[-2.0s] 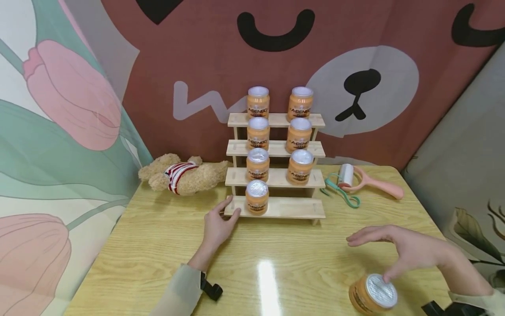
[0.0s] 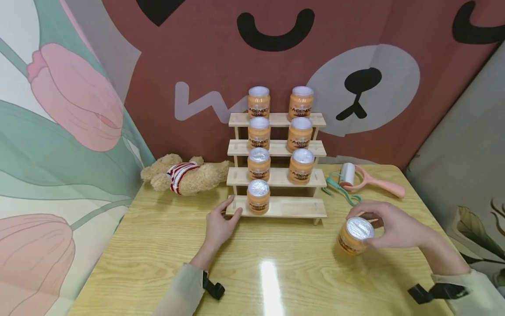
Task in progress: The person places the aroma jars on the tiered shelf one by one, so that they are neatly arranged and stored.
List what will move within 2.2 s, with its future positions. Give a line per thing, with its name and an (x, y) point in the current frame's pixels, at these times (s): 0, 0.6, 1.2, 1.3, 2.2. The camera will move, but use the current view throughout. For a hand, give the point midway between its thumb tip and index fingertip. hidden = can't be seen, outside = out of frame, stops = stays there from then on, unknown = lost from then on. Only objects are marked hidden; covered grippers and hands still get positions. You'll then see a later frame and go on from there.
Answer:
orange aroma jar with foil top: (355, 236) (332, 207) (311, 198) (309, 198) (302, 199)
right hand: (357, 230) (337, 199) (314, 191) (311, 191) (307, 192)

